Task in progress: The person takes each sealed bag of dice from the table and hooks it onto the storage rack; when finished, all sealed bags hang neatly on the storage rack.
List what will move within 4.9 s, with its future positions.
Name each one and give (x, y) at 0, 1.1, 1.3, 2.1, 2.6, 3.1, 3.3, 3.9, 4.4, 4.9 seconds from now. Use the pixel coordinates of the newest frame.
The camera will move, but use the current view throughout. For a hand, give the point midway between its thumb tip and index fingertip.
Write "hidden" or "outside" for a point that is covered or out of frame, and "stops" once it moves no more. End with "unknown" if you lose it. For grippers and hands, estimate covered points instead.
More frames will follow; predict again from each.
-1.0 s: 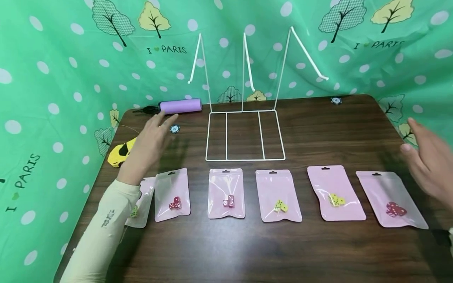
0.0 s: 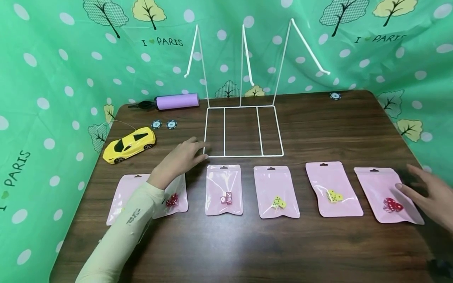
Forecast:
pink bag of red dice: (388, 196) (388, 196) (387, 196) (388, 198) (392, 198) (394, 178) (392, 169) (376, 143) (355, 121) (331, 111)
right hand: (415, 174) (410, 187) (410, 187) (411, 187) (417, 185) (428, 164) (426, 158) (413, 131) (395, 107) (371, 95)

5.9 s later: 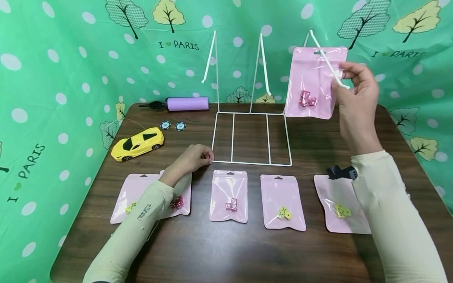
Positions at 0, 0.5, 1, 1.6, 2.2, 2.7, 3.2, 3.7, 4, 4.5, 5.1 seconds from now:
pink bag of red dice: (315, 83) (308, 70) (305, 62) stops
pink bag of yellow dice: (340, 204) (340, 204) (340, 204) (340, 204) (340, 204) (340, 204) (340, 204) (340, 204) (340, 204) (340, 204) (326, 197)
right hand: (346, 72) (339, 60) (348, 63) (391, 84) (431, 126) (423, 164) (400, 190) (380, 200) (373, 202) (367, 199) (347, 199)

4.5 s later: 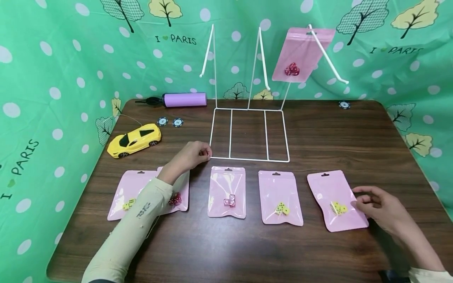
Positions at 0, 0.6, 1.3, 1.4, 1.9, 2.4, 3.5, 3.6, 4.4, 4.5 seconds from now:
pink bag of yellow dice: (337, 200) (323, 193) (328, 163) (331, 159) (355, 137) (362, 127) (318, 97) (315, 88) (309, 77) (309, 75)
right hand: (364, 195) (345, 195) (354, 167) (357, 162) (385, 143) (394, 134) (345, 98) (341, 91) (334, 81) (335, 83)

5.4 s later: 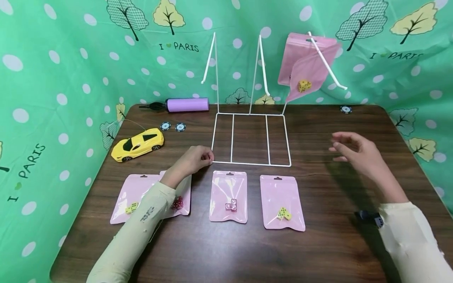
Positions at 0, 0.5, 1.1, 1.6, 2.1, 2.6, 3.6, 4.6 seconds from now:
pink bag of yellow dice: (282, 203) (282, 203) (282, 203) (282, 203) (278, 203) (277, 204) (277, 164) (267, 128)
right hand: (341, 139) (350, 175) (323, 196) (309, 201) (306, 203) (301, 207) (308, 174) (298, 135)

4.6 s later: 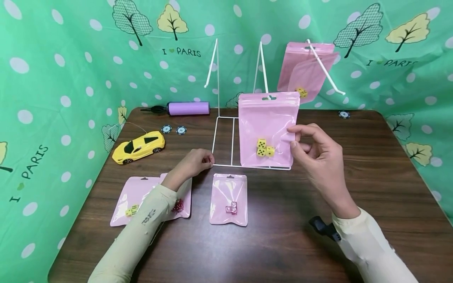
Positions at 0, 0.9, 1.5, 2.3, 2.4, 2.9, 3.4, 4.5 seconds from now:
pink bag of yellow dice: (268, 130) (261, 103) (259, 87) (260, 83) stops
left hand: (219, 165) (218, 166) (218, 165) (218, 165) (218, 165) (218, 167) (207, 167) (128, 191)
right hand: (298, 138) (286, 108) (282, 91) (288, 102) (290, 104) (298, 124) (304, 145) (293, 162)

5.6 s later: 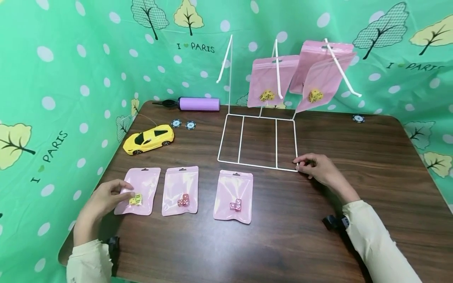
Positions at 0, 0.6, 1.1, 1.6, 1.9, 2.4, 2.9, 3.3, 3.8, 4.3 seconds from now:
pink bag of yellow dice: (139, 191) (130, 189) (155, 147) (205, 118) (213, 114) (223, 93) (225, 79) (228, 71) stops
left hand: (137, 194) (130, 191) (154, 153) (197, 128) (207, 121) (221, 98) (225, 85) (203, 93) (174, 126) (168, 162)

